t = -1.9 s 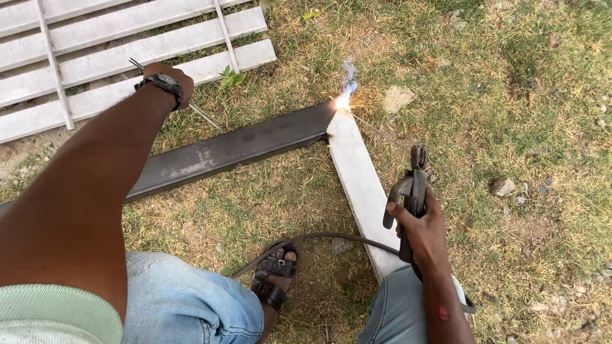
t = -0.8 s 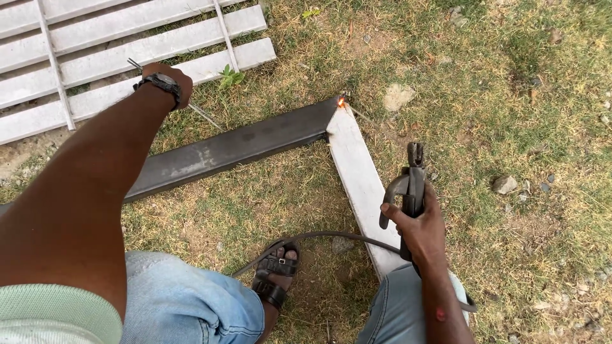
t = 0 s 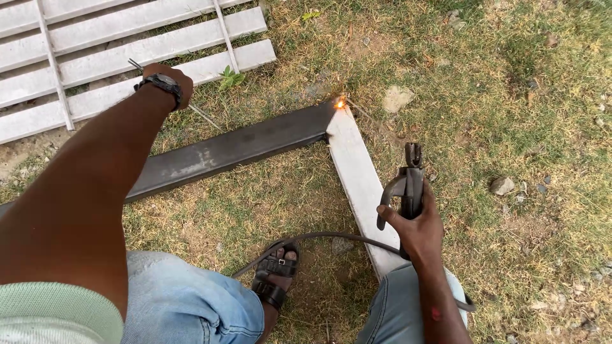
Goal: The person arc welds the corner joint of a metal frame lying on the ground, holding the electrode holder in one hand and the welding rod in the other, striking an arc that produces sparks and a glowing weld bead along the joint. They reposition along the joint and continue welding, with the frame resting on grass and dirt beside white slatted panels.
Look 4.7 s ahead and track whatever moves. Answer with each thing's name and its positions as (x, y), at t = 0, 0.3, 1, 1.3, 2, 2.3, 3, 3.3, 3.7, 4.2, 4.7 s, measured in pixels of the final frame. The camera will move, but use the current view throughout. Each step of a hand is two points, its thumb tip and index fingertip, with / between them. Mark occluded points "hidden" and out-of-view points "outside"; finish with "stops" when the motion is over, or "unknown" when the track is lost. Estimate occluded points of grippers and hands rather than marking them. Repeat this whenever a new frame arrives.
right hand: (378, 211)/(421, 184) (376, 213)/(420, 181) (374, 215)/(418, 187) (379, 212)/(418, 183) (373, 215)/(418, 186) (374, 214)/(419, 186) (370, 214)/(419, 185) stops

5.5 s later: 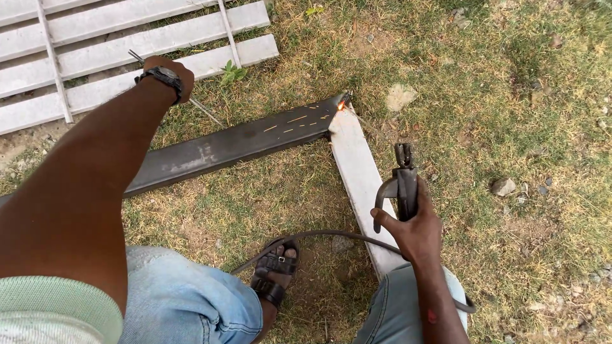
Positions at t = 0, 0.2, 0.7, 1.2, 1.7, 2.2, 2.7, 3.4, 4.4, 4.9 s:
right hand: (375, 213)/(424, 183) (373, 214)/(422, 183) (371, 216)/(419, 184) (377, 213)/(425, 182) (372, 215)/(420, 184) (376, 215)/(416, 186) (385, 209)/(420, 186) (378, 214)/(415, 188) (378, 213)/(417, 187) (376, 215)/(412, 190)

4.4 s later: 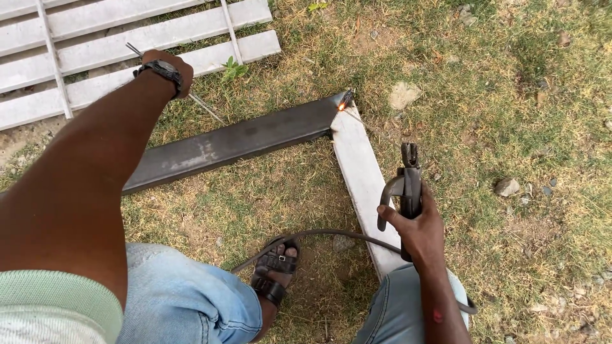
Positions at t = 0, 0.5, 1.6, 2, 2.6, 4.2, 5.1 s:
bunch of thin grey welding rods: (177, 84) (179, 84) (179, 85) (180, 85) (178, 82) (195, 85) (206, 78)
left hand: (172, 90)/(167, 92) (177, 91)/(171, 87) (178, 91)/(174, 86) (178, 91)/(175, 85) (173, 88)/(169, 89) (183, 72)/(183, 73) (207, 78)/(203, 78)

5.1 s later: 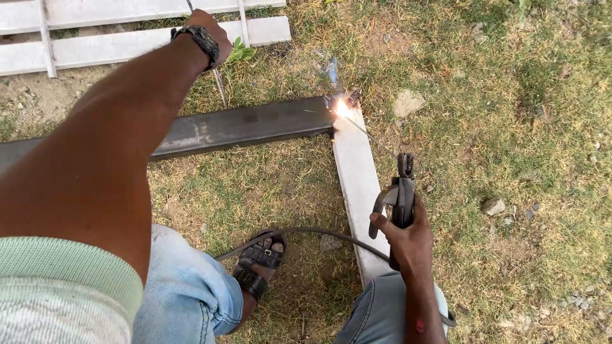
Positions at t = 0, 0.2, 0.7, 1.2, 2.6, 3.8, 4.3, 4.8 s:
bunch of thin grey welding rods: (208, 53) (207, 50) (201, 47) (199, 52) (195, 53) (194, 49) (196, 50) (191, 47)
left hand: (209, 52)/(203, 52) (206, 51)/(201, 51) (200, 51)/(194, 51) (199, 61)/(194, 57) (196, 60)/(192, 60) (191, 55)/(186, 56) (196, 61)/(192, 56) (189, 54)/(184, 55)

